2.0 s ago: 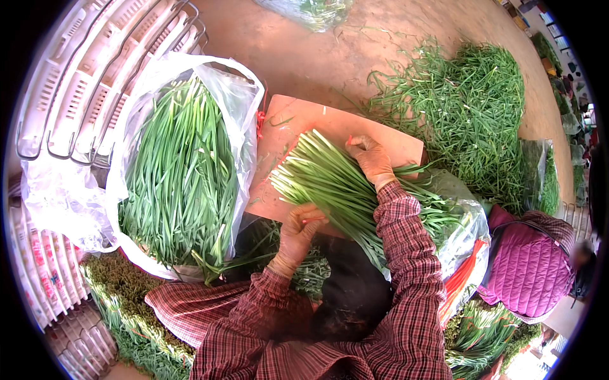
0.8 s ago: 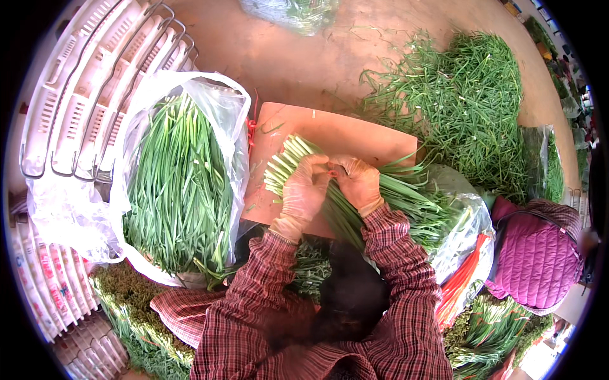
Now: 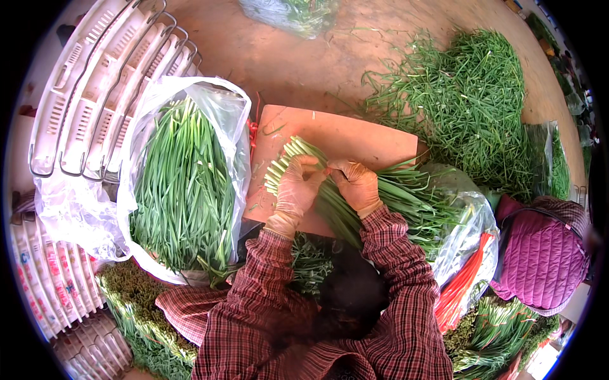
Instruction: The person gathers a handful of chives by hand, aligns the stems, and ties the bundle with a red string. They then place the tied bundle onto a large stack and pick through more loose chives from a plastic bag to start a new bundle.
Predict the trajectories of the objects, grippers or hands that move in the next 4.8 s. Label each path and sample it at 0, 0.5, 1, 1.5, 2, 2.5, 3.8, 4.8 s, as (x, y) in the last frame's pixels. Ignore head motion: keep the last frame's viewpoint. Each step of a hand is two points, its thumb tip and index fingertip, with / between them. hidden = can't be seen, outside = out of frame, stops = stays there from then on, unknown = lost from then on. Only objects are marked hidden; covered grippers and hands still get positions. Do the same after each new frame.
bundle of green chives: (348, 198) (349, 197) (350, 192) (348, 193) (349, 193) (349, 193) (337, 212) (359, 152)
red string: (328, 171) (329, 168) (326, 184) (325, 190) (329, 190) (330, 190) (320, 198) (327, 182)
left hand: (321, 173)/(313, 162) (324, 169)/(316, 160) (270, 177)/(264, 167) (288, 198)/(287, 200) (297, 201)/(288, 199) (297, 200)/(289, 197) (308, 186)/(300, 163) (319, 208)/(307, 161)
right hand: (333, 170)/(330, 166) (335, 171)/(332, 158) (335, 165)/(336, 160) (335, 167)/(334, 165) (338, 168)/(337, 164) (338, 168)/(337, 164) (328, 180)/(326, 176) (339, 204)/(339, 200)

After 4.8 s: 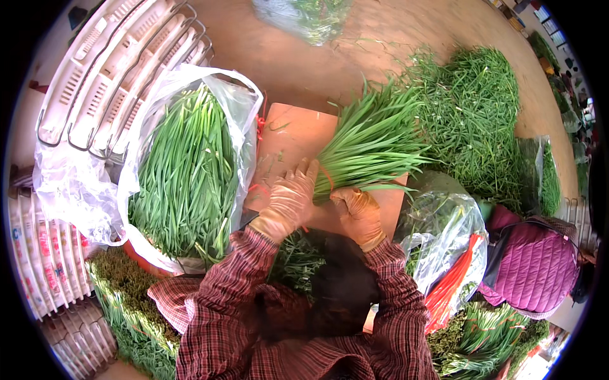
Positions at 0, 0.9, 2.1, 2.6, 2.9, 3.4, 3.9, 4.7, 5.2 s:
bundle of green chives: (360, 152) (358, 156) (330, 127) (349, 116) (342, 141) (329, 151) (355, 144) (365, 177) (363, 184)
red string: (328, 178) (325, 179) hidden (349, 189) (339, 191) (336, 190) (333, 194) (327, 184) (330, 191)
left hand: (319, 203)/(310, 157) (323, 175)/(311, 169) (336, 176)/(333, 159) (339, 174)/(333, 151) (339, 170)/(336, 157) (320, 183)/(325, 176) (338, 205)/(320, 155) (315, 214)/(311, 181) (305, 207)/(296, 187)
right hand: (338, 198)/(340, 194) (343, 184)/(339, 177) (340, 185)/(334, 170) (334, 194)/(332, 177) (327, 206)/(336, 181) (332, 206)/(332, 188) (333, 209)/(334, 197) (334, 190)/(338, 161) (337, 200)/(343, 171)

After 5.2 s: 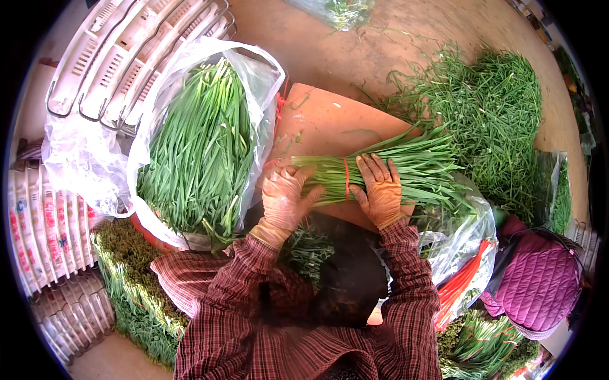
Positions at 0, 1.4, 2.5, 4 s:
left hand: (319, 191)/(311, 170) (247, 251)/(244, 237) (311, 199)/(308, 166) (314, 180)/(316, 171)
right hand: (352, 188)/(361, 158) (363, 181)/(365, 166) (337, 192)/(340, 191) (299, 225)/(301, 191)

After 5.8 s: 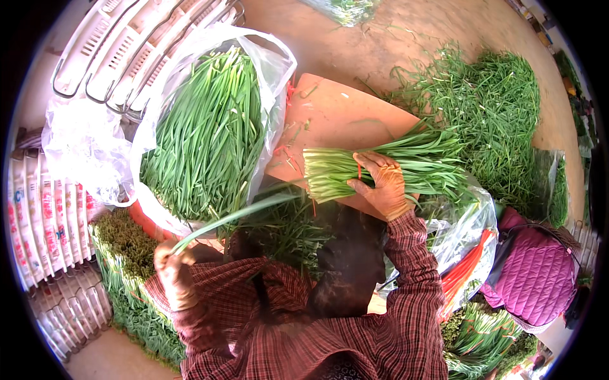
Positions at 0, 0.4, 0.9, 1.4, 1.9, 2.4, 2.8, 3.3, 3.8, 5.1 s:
bundle of green chives: (388, 169) (389, 168) (393, 161) (389, 165) (392, 164) (388, 163) (392, 164) (374, 131) (383, 125) (387, 143)
red string: (360, 172) (358, 170) (355, 168) (353, 166) (352, 166) (351, 166) (356, 166) (342, 151) (341, 149) (348, 176)
left hand: (180, 253)/(178, 252) (249, 245)/(249, 225) (318, 189)/(315, 166) (315, 190)/(312, 164) (317, 198)/(317, 173) (312, 188)/(310, 163) (346, 198)/(341, 148) (336, 164)/(324, 141) (336, 181)/(323, 129) (346, 176)/(347, 139)
right hand: (353, 182)/(358, 155) (348, 179)/(349, 161) (325, 160)/(332, 157) (245, 293)/(258, 280) (339, 164)/(340, 163) (257, 350)/(257, 333) (361, 201)/(364, 195) (362, 204)/(362, 190) (346, 174)/(346, 163) (393, 137)/(395, 130)

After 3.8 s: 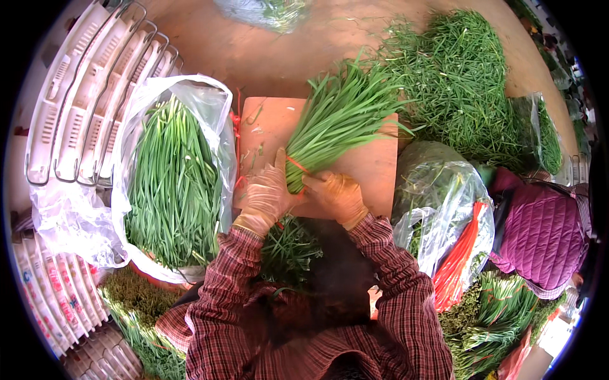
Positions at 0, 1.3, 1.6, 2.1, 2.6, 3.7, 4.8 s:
bundle of green chives: (335, 128) (346, 144) (342, 143) (317, 139) (213, 171) (202, 302) (190, 296)
red string: (299, 165) (315, 189) (313, 190) (291, 178) (266, 246) (235, 321) (230, 317)
left hand: (303, 198)/(277, 151) (314, 189)/(303, 153) (312, 188)/(302, 153) (302, 192)/(290, 165) (221, 210)/(222, 188) (212, 328)/(238, 296) (187, 327)/(193, 288)
right hand: (311, 189)/(307, 178) (347, 138)/(347, 131) (353, 122)/(356, 115) (339, 203)/(339, 200) (245, 234)/(239, 184) (236, 338)/(232, 328) (240, 330)/(228, 292)

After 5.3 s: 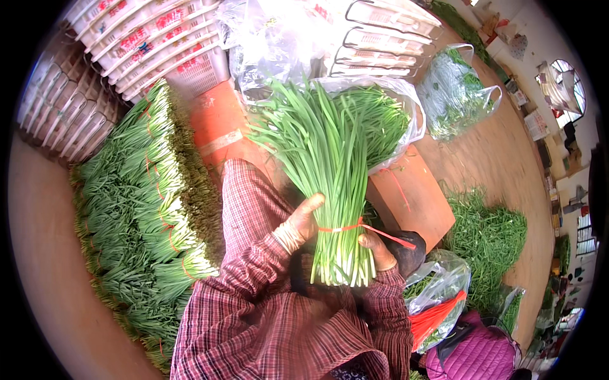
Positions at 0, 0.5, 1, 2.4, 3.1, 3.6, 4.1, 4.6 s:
bundle of green chives: (333, 180) (327, 175) (329, 174) (105, 270) (146, 285) (136, 296) hidden hidden
red string: (341, 228) (337, 233) (339, 234) (145, 288) (123, 304) hidden hidden hidden
left hand: (319, 195)/(338, 189) (330, 204)/(341, 191) (333, 203)/(340, 190) (125, 279)/(114, 273) (136, 295)/(144, 311) (131, 313)/(122, 311) (131, 260)/(120, 258) (320, 196)/(326, 178)
right hand: (363, 235)/(339, 226) (382, 199)/(386, 177) (380, 178)/(374, 173) (332, 161)/(324, 148) (369, 166)/(369, 156) (372, 186)/(374, 178) (384, 214)/(387, 212) (392, 196)/(396, 195)

